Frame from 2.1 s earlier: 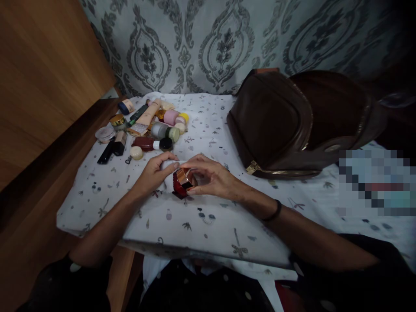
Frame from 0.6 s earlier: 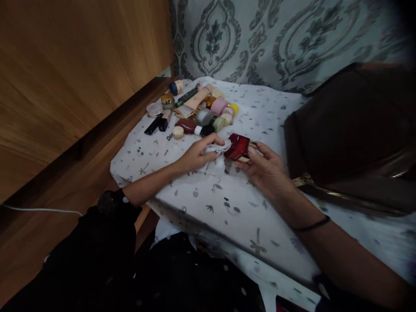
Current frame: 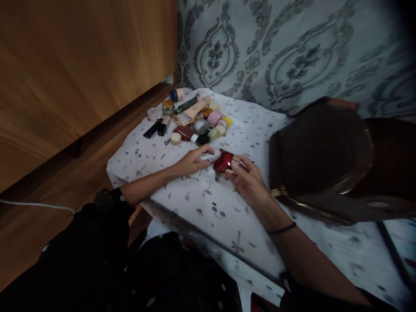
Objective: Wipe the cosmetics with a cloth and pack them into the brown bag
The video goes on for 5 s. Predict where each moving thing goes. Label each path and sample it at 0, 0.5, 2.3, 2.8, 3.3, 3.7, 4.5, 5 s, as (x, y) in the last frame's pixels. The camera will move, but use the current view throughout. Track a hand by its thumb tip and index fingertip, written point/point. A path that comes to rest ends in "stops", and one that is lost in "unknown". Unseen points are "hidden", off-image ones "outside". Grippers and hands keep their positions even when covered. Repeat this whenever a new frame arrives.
red jar with rose-gold lid: (226, 162) (223, 161) (380, 131) hidden hidden hidden (318, 142) (318, 142)
white cloth: (209, 161) (208, 159) (319, 198) (313, 198) (314, 199) (319, 194) (320, 199) (230, 180)
brown leather bag: (335, 160) (335, 160) (335, 160) (335, 160) (335, 160) (335, 160) (343, 169) (344, 163)
left hand: (211, 163)/(214, 155) (214, 163)/(214, 159) (309, 190)/(336, 186) (295, 190)/(331, 185) (295, 190)/(335, 187) (305, 190)/(329, 186) (310, 193)/(347, 190) (225, 181)/(235, 173)
right hand: (230, 163)/(231, 159) (224, 167)/(230, 157) (367, 136)/(384, 133) unknown

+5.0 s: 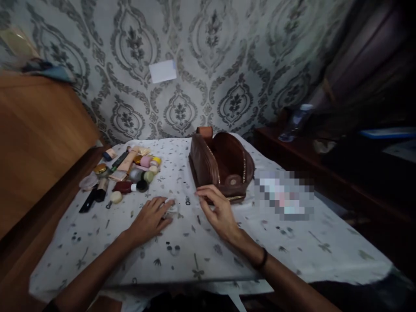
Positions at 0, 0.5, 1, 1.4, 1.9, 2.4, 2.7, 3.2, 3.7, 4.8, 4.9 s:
white cloth: (172, 211) (129, 180) hidden hidden hidden hidden hidden (129, 188) (132, 199) (142, 202) (141, 203)
frosted jar with gold lid: (136, 174) (136, 174) (136, 174) (136, 174) (136, 174) (136, 174) (136, 174) (135, 174) (148, 195) (151, 201) (150, 202)
left hand: (168, 215)/(173, 202) (131, 175)/(130, 170) (142, 174)/(143, 172) (192, 164)/(203, 149) (196, 162)/(206, 147) (139, 169)/(139, 164) (142, 170)/(139, 166) (130, 169)/(131, 165) (128, 198)/(135, 193) (141, 183)/(139, 200) (140, 184)/(138, 200)
right hand: (204, 197)/(197, 196) (156, 189)/(152, 187) (218, 169)/(237, 152) (235, 173)/(238, 158) (242, 170)/(244, 156) (181, 192)/(174, 188) (151, 183)/(149, 178) (144, 178)/(146, 178) (153, 200)/(154, 188) (148, 213)/(152, 190) (147, 213)/(150, 193)

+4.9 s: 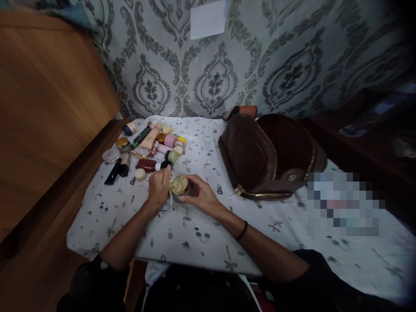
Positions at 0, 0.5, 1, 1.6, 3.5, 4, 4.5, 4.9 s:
white cloth: (171, 186) (177, 185) (187, 182) (177, 194) (175, 196) (172, 195) (173, 199) (173, 194)
frosted jar with gold lid: (179, 186) (185, 190) (193, 177) (186, 174) (187, 171) (184, 172) (186, 178) (184, 178)
left hand: (171, 166)/(167, 182) (176, 173)/(176, 183) (187, 181)/(187, 169) (192, 186)/(186, 173) (188, 179)/(187, 166) (188, 179)/(184, 164) (189, 187)/(187, 165) (181, 172)/(183, 165)
right hand: (177, 199)/(179, 177) (179, 198)/(180, 178) (192, 177)/(194, 174) (190, 180)/(193, 169) unknown

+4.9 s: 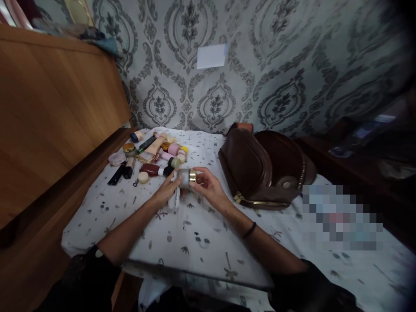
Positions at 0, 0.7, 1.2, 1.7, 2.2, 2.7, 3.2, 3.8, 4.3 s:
white cloth: (174, 196) (176, 194) (177, 193) (177, 193) (179, 193) (187, 187) (176, 196) (176, 195) (183, 196)
frosted jar with gold lid: (187, 179) (193, 178) (193, 177) (193, 178) (192, 176) (193, 182) (186, 181) (190, 179) (196, 175)
left hand: (184, 174)/(186, 170) (186, 171)/(188, 172) (190, 176)/(188, 172) (191, 176)/(187, 173) (188, 173)/(186, 174) (186, 178)/(191, 175) (182, 169)/(181, 181) (180, 173)/(182, 172) (188, 180)/(189, 174)
right hand: (190, 182)/(192, 170) (195, 178)/(198, 174) (195, 179)/(199, 174) (194, 179)/(199, 173) (194, 180)/(199, 175) (188, 189)/(193, 180) (189, 191)/(194, 178) (192, 186)/(198, 177) (200, 180)/(200, 172)

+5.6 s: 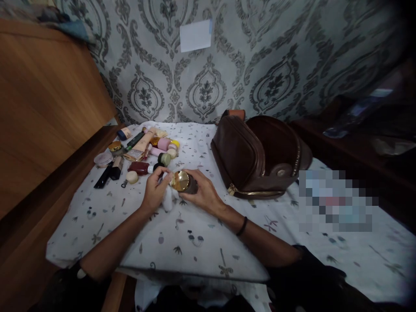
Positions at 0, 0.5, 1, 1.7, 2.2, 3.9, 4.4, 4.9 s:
white cloth: (168, 196) (193, 177) (174, 186) (173, 182) (184, 188) (167, 188) (157, 191) hidden
frosted jar with gold lid: (181, 181) (188, 185) (183, 180) (186, 175) (190, 190) (182, 184) (176, 188) (286, 97)
left hand: (171, 173)/(171, 175) (180, 183)/(188, 186) (171, 175)/(177, 171) (171, 180)/(175, 176) (180, 186)/(184, 182) (167, 168)/(172, 180) (173, 181)/(169, 180) unknown
right hand: (180, 192)/(180, 172) (179, 192)/(181, 180) (178, 192)/(180, 175) (181, 188)/(183, 172) (183, 193)/(178, 183) (187, 179)/(181, 173) (179, 205)/(174, 177) (281, 104)/(290, 91)

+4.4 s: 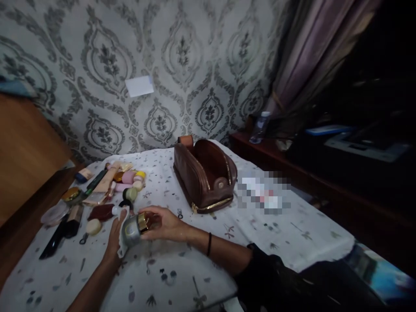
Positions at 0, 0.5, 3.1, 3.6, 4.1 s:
white cloth: (122, 234) hidden (131, 229) (137, 226) (129, 221)
frosted jar with gold lid: (136, 227) (202, 134) hidden hidden hidden
right hand: (139, 246)/(136, 215) (200, 140)/(205, 129) (188, 156)/(193, 154) unknown

